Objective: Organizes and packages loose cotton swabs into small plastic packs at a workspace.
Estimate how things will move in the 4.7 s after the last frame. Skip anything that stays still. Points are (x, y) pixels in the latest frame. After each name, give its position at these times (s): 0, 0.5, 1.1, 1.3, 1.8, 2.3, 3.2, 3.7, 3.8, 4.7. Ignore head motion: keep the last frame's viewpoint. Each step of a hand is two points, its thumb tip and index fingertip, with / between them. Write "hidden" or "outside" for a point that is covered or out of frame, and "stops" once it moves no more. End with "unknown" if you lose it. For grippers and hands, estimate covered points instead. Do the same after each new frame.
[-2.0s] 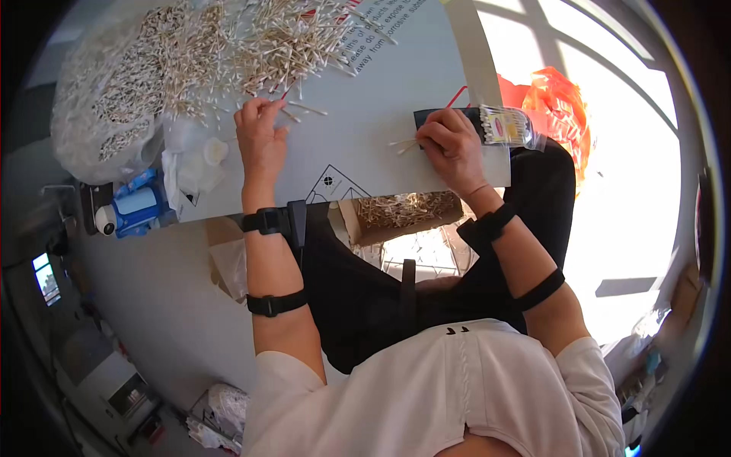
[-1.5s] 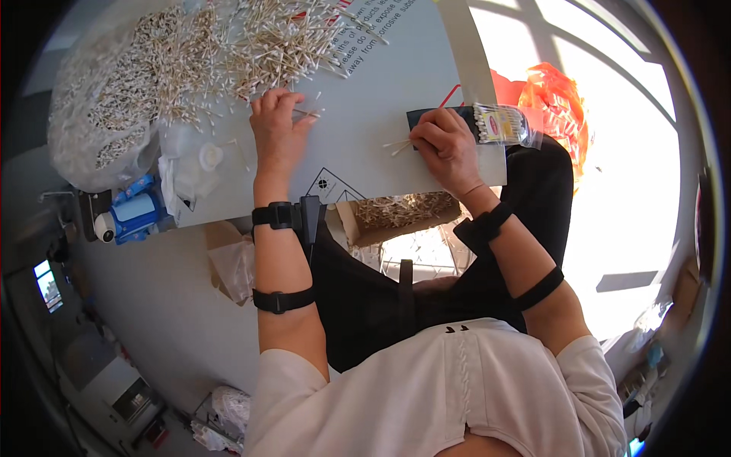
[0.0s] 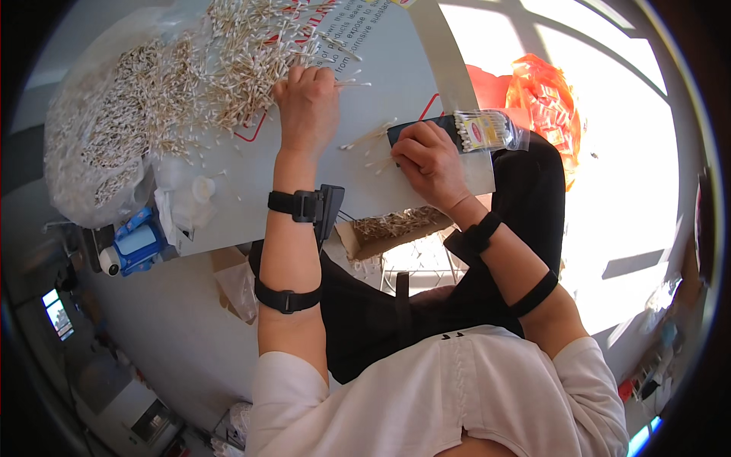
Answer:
bunch of wooden cotton swabs: (372, 143) (372, 143) (371, 139) (371, 137) (371, 130) (381, 135) (389, 138) stops
left hand: (334, 90)/(329, 81) (333, 126)/(336, 102) (336, 114)/(334, 109) (340, 121)/(336, 117) (312, 137)/(311, 133) (355, 121)/(343, 98) (382, 166)/(378, 153) (377, 160)/(375, 155) (377, 159)/(374, 153) (378, 163)/(377, 162)
right hand: (402, 156)/(402, 154) (400, 158)/(397, 148) (395, 119)/(396, 117) (396, 124)/(399, 121) (379, 89)/(379, 86) (416, 101)/(407, 87) (418, 158)/(415, 150) (413, 148)/(414, 143) (413, 149)/(415, 143) (425, 134)/(426, 129)

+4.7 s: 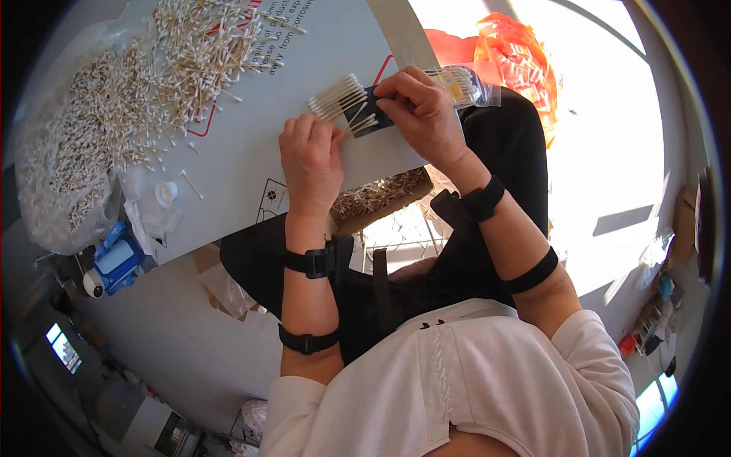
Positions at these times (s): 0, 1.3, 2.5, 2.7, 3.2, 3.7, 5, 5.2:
bunch of wooden cotton swabs: (340, 104) (337, 105) (348, 122) (348, 122) (348, 122) (348, 122) (347, 120) (354, 116)
left hand: (337, 138)/(335, 136) (340, 142)/(339, 138) (281, 94)/(275, 82) (239, 77)/(241, 61) (278, 53)/(273, 46) (315, 92)/(310, 89) (285, 102)/(290, 73) (363, 127)/(325, 85)
right hand: (383, 100)/(383, 94) (369, 117)/(376, 111) (367, 93)/(361, 73) (364, 94)/(360, 75) (366, 91)/(362, 73) (374, 76)/(364, 56) (372, 81)/(362, 62) (383, 76)/(367, 59)

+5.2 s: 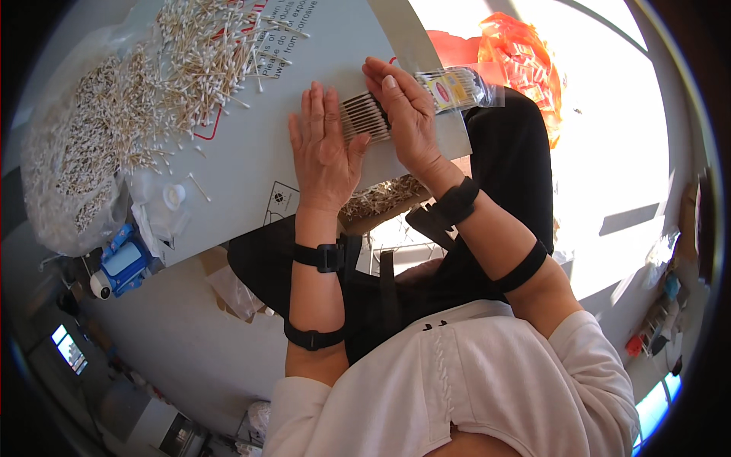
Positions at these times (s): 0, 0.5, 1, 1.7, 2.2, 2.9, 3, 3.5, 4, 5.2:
bunch of wooden cotton swabs: (359, 118) (366, 119) (366, 118) (366, 119) (368, 125) (369, 129) (369, 130) (368, 127) (369, 126) (364, 118)
left hand: (368, 129)/(330, 88) (380, 138)/(345, 90) (380, 140)/(346, 92) (380, 142)/(344, 95) (383, 150)/(353, 106) (383, 151)/(356, 110) (382, 150)/(356, 110) (381, 134)/(344, 94) (382, 132)/(345, 91) (337, 118)/(346, 95)
right hand: (387, 78)/(371, 62) (394, 83)/(385, 68) (381, 89)/(380, 85) (406, 143)/(415, 140) (396, 102)/(398, 100) (385, 96)/(383, 92) (384, 95)/(382, 91) (385, 79)/(380, 79) (375, 75)/(378, 71) (366, 157)/(354, 149)

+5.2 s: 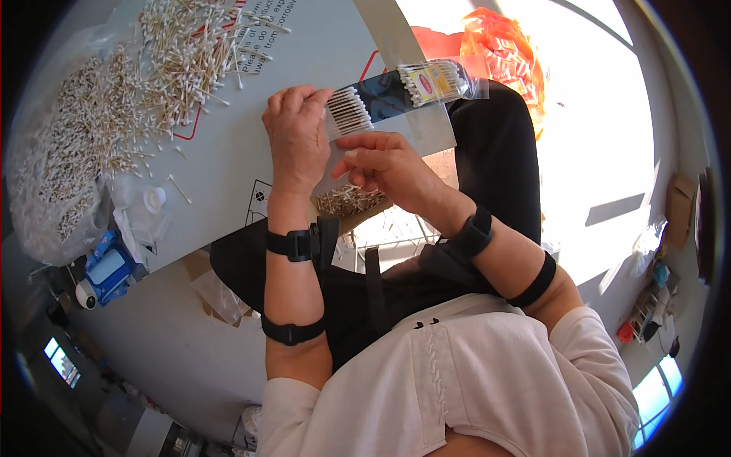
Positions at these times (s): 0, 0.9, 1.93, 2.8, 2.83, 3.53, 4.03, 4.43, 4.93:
single wooden cotton swab: hidden hidden hidden hidden hidden hidden (344, 94) (335, 88) (320, 65)
left hand: (319, 114)/(328, 90) (278, 115)/(262, 91) (376, 145)/(326, 94) unknown
right hand: (349, 152)/(337, 145) (375, 72)/(364, 50) (377, 116)/(375, 113) (373, 110)/(366, 104) (373, 110)/(366, 103) (370, 107)/(362, 97) (361, 92)/(357, 83) (352, 78)/(351, 76) (368, 120)/(351, 89)

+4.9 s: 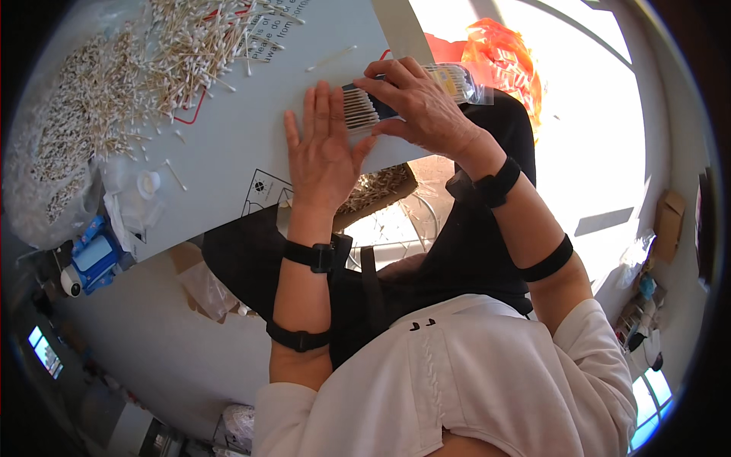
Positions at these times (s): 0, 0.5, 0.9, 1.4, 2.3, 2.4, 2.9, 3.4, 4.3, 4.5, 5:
clear swab pack with yellow label: (456, 83) (456, 83) (442, 80) (449, 86) (449, 82) (438, 84) (453, 84) (446, 84) stops
dark flat packing plate: (382, 107) (382, 107) (382, 107) (382, 107) (382, 107) (382, 107) (360, 103) (349, 106) stops
bunch of wooden cotton swabs: (356, 109) (358, 108) (382, 98) (404, 89) (433, 86) (429, 87) hidden hidden hidden hidden hidden
single wooden cotton swab: (331, 58) (331, 58) (331, 58) (331, 58) (331, 58) (331, 58) (336, 83) (341, 108) (338, 111) (339, 108) (333, 110)
left hand: (370, 136)/(335, 89) (370, 133)/(334, 87) (391, 123)/(357, 77) (416, 105)/(382, 61) (409, 62)/(393, 37) (392, 65)/(375, 41) (336, 101)/(332, 91) (259, 60)/(247, 77) (234, 85)/(224, 99) (257, 90)/(250, 99) (242, 54)/(236, 44)
right hand: (375, 116)/(361, 85) (380, 121)/(367, 85) (421, 102)/(426, 57) (454, 75)/(463, 44) (450, 64)/(438, 52) (456, 63)/(448, 51) (365, 99)/(362, 81) (361, 103)/(365, 98) (359, 105)/(362, 102) stops

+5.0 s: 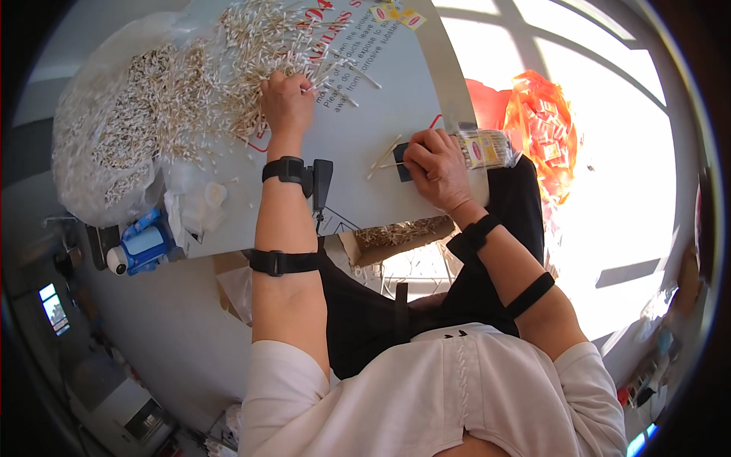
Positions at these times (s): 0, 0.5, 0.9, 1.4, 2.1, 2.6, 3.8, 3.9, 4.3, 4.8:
small bunch of wooden cotton swabs: (383, 158) (383, 158) (383, 158) (369, 139) (378, 140) (378, 140) (388, 139) (387, 138) (383, 143) (386, 145)
left hand: (311, 93)/(306, 83) (353, 108)/(345, 95) (336, 84)/(330, 84) (351, 139)/(345, 131) (362, 114)/(359, 106) (363, 106)/(355, 95) (380, 137)/(374, 128) (381, 141)/(374, 129) (368, 152)/(363, 134) (369, 140)/(367, 135)
right hand: (412, 162)/(414, 161) (411, 161)/(414, 160) (409, 160)/(412, 160) (411, 159)/(413, 160) (410, 160)/(411, 159) (410, 159)/(412, 160) (411, 158)/(413, 160) (411, 158)/(412, 161) (414, 150)/(413, 143) (421, 127)/(418, 126)

